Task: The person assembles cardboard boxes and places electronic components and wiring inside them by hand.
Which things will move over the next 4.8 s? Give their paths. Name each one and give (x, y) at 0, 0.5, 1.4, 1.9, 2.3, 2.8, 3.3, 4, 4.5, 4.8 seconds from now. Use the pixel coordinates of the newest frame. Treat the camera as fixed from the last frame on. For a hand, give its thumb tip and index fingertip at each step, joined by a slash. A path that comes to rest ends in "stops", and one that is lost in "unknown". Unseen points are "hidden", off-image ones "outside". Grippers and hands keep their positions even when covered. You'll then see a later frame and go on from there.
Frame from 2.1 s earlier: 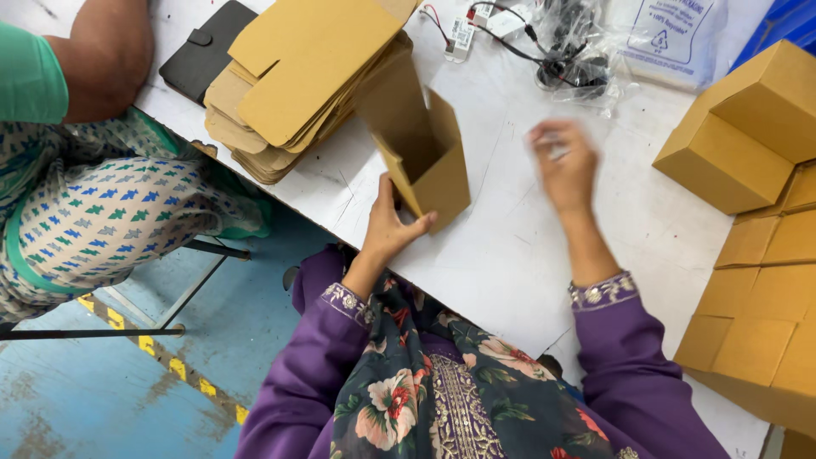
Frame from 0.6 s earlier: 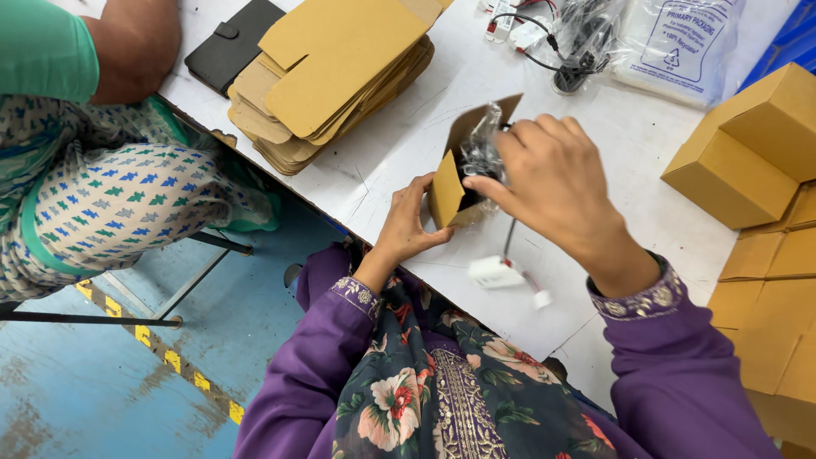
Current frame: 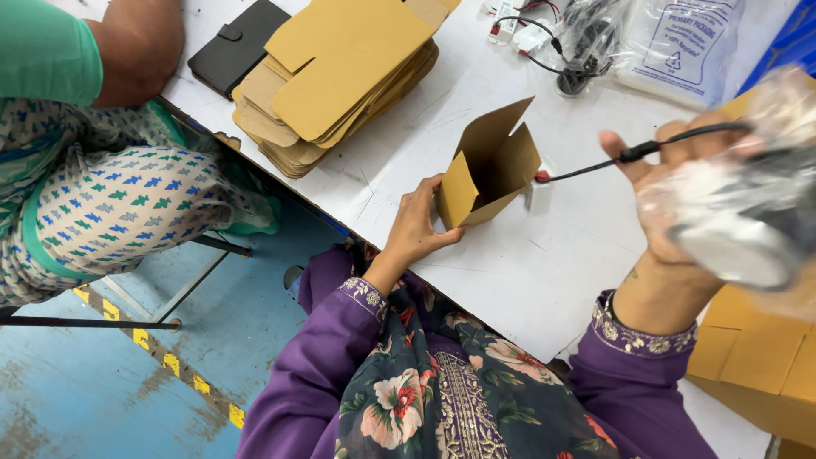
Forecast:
brown cardboard box: (487, 176) (473, 177) (479, 174) (480, 175) (478, 177) (479, 178) (496, 176) (508, 167) (482, 162) (483, 159)
bagged black lamp with wired white driver: (746, 210) (512, 151) (484, 183) (511, 184) (496, 170) (492, 174) (495, 170) (516, 174) (509, 168) (504, 164)
left hand: (462, 235)/(445, 180) (464, 232)/(444, 178) (462, 228)/(442, 175) (462, 232)/(444, 177) (462, 233)/(443, 177) (483, 207)/(458, 160) (481, 153)/(500, 128) (495, 153)/(488, 149) (489, 156)/(481, 159) (491, 145)/(506, 127)
right hand: (783, 183)/(722, 141) (509, 152)/(546, 128) (553, 224)/(570, 184) (572, 198)/(598, 175) (509, 150)/(524, 137) (497, 177)/(504, 156) (506, 167)/(513, 162) (517, 184)/(547, 138) (507, 193)/(553, 150) (540, 163)/(546, 153)

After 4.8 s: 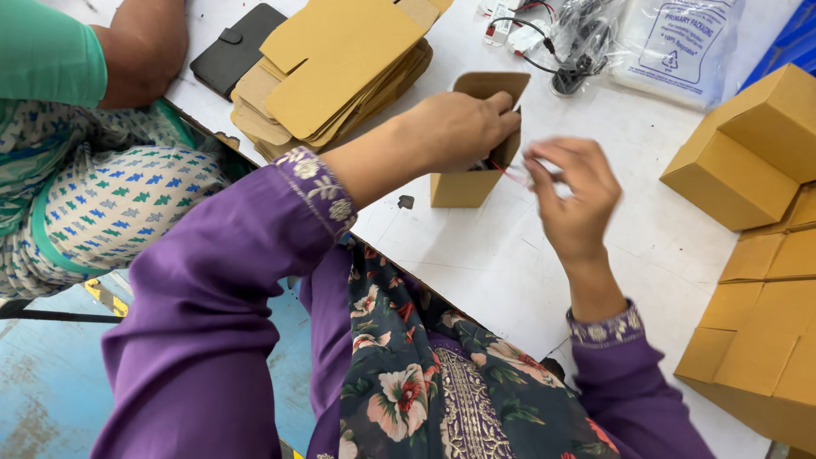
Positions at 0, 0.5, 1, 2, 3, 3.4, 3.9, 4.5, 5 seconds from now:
brown cardboard box: (474, 159) (477, 163) (481, 178) (474, 185) (462, 199) (448, 199) (465, 196) (609, 166) (746, 145)
bagged black lamp with wired white driver: (495, 163) (478, 162) (477, 184) (487, 187) hidden hidden hidden hidden hidden
left hand: (482, 145)/(497, 127) (460, 164)/(448, 95) (493, 213)/(461, 135) (473, 184)/(466, 155) (466, 224)/(465, 188) (470, 241)/(443, 155) (476, 240)/(451, 161) (501, 219)/(474, 176) (457, 224)/(455, 203)
right hand: (528, 162)/(533, 152) (520, 224)/(537, 196) (504, 177)/(499, 176) (513, 169)/(498, 143) (482, 219)/(487, 193) (473, 216)/(470, 207) (461, 238)/(456, 214) (587, 217)/(624, 157) (712, 176)/(752, 146)

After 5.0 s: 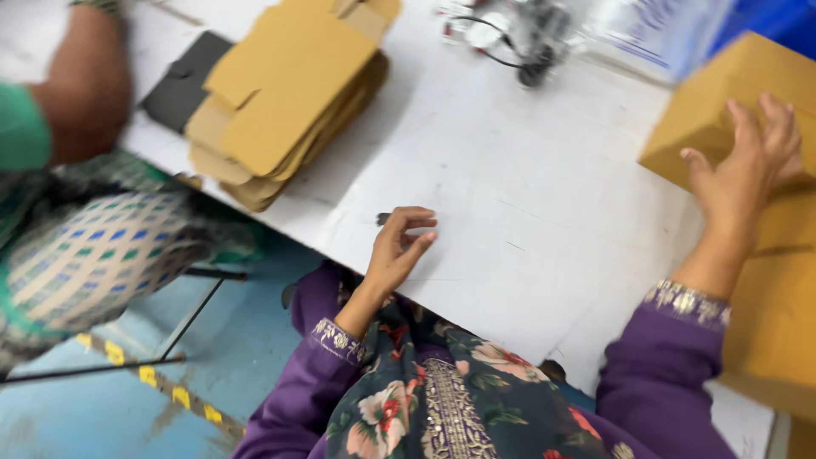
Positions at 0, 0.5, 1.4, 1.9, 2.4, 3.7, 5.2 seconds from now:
brown cardboard box: (714, 128) (679, 153) stops
brown cardboard box folded from a blank: hidden hidden (445, 129) (459, 174) (457, 194) (487, 208) (444, 218)
flat cardboard box blank: (296, 79) (305, 86) (438, 123) (453, 162) (446, 154) (276, 103) (276, 103)
left hand: (436, 234)/(432, 213) (323, 167)/(270, 119) (389, 222)/(358, 197) (420, 235)/(404, 220) (394, 225)/(372, 195) (462, 227)/(445, 205) (441, 255)/(419, 178)
right hand: (686, 156)/(721, 122) (421, 245)/(411, 222) (442, 167)/(433, 134) (468, 192)/(465, 168) (476, 200)/(477, 177) (486, 245)/(485, 184) (450, 259)/(484, 177)

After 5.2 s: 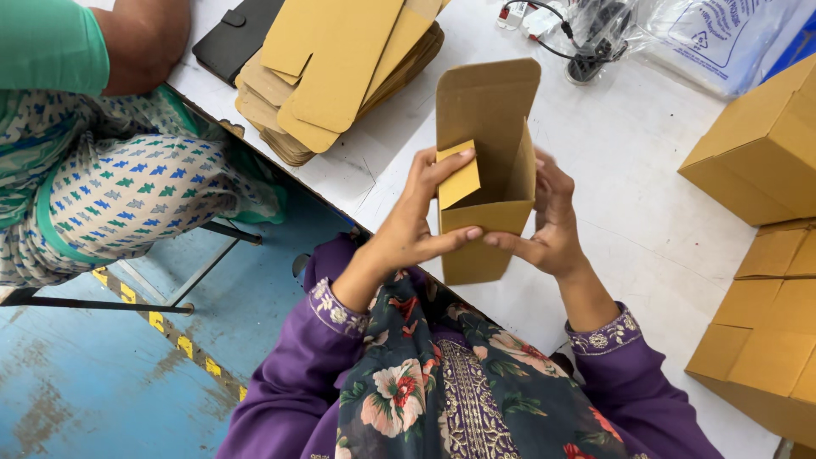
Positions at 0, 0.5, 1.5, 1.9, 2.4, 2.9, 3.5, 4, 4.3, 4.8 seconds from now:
brown cardboard box folded from a blank: (485, 198) (480, 221) (494, 240) (490, 248) (488, 251) (483, 250) (469, 262) (466, 263) stops
left hand: (476, 235)/(466, 153) (482, 243)/(478, 196) (498, 265)/(482, 163) (476, 222)/(477, 185) (488, 257)/(491, 211) (470, 267)/(486, 224) (467, 237)/(465, 220) (476, 263)/(478, 234) (460, 288)/(487, 243) (471, 255)/(457, 214)
right hand: (482, 242)/(533, 161) (482, 250)/(503, 214) (531, 217)/(538, 161) (533, 219)/(540, 198) (539, 263)/(513, 220) (524, 250)/(511, 219) (469, 268)/(515, 191) (464, 265)/(503, 200) (461, 269)/(500, 212) (473, 240)/(485, 205)

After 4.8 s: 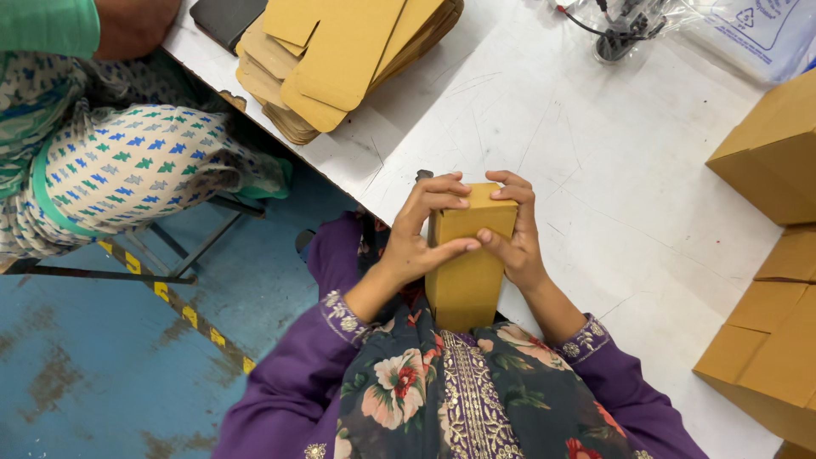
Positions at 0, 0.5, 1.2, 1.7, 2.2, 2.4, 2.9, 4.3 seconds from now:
brown cardboard box folded from a blank: (467, 252) (470, 251) (498, 230) (448, 169) (453, 170) (457, 166) (474, 145) (484, 146)
bagged black lamp with wired white driver: (630, 13) (630, 13) (630, 13) outside outside outside (734, 29) (511, 186)
bagged black lamp with cable: (612, 45) (612, 45) (612, 45) (612, 45) (587, 28) (579, 53) (532, 222) (532, 222)
left hand: (478, 246)/(464, 203) (472, 237)/(458, 210) (463, 231)/(492, 196) (456, 219)/(423, 162) (458, 219)/(424, 157) (460, 218)/(427, 156) (482, 200)/(443, 142) (495, 199)/(487, 145)
right hand: (480, 230)/(493, 194) (478, 225)/(494, 206) (496, 146)/(464, 160) (596, 16)/outside outside (591, 1)/outside (750, 30)/(719, 20) (542, 195)/(539, 156)

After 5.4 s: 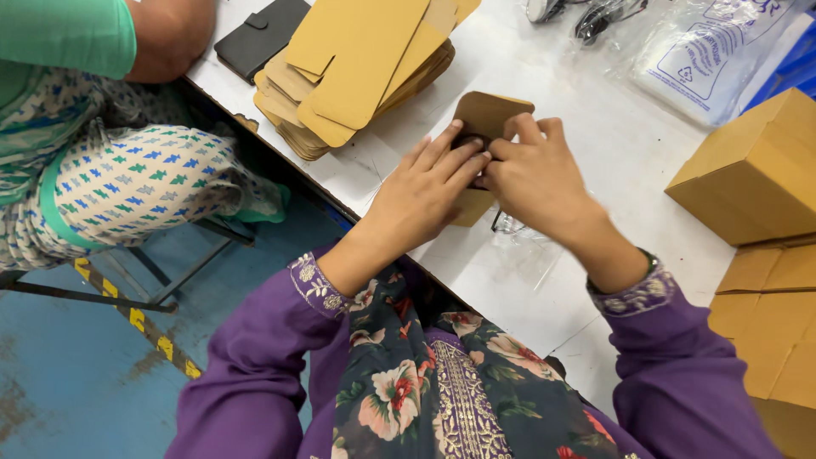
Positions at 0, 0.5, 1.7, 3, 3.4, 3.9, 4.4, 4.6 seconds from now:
brown cardboard box folded from a blank: (482, 159) (485, 158) (472, 179) (463, 196) (459, 196) stops
bagged black lamp with wired white driver: (474, 163) (494, 177) (453, 181) hidden hidden hidden hidden hidden
left hand: (456, 213)/(482, 157) (458, 211)/(462, 200) (444, 167)/(445, 131) (438, 198)/(455, 196) (445, 228)/(453, 191) (451, 213)/(457, 190) (460, 238)/(459, 185) (458, 227)/(459, 184)
right hand: (485, 178)/(493, 168) (512, 218)/(525, 196) (463, 212)/(472, 189) (491, 191)/(484, 184) (471, 225)/(478, 196) (473, 212)/(472, 196) (468, 219)/(463, 200) (472, 213)/(470, 196)

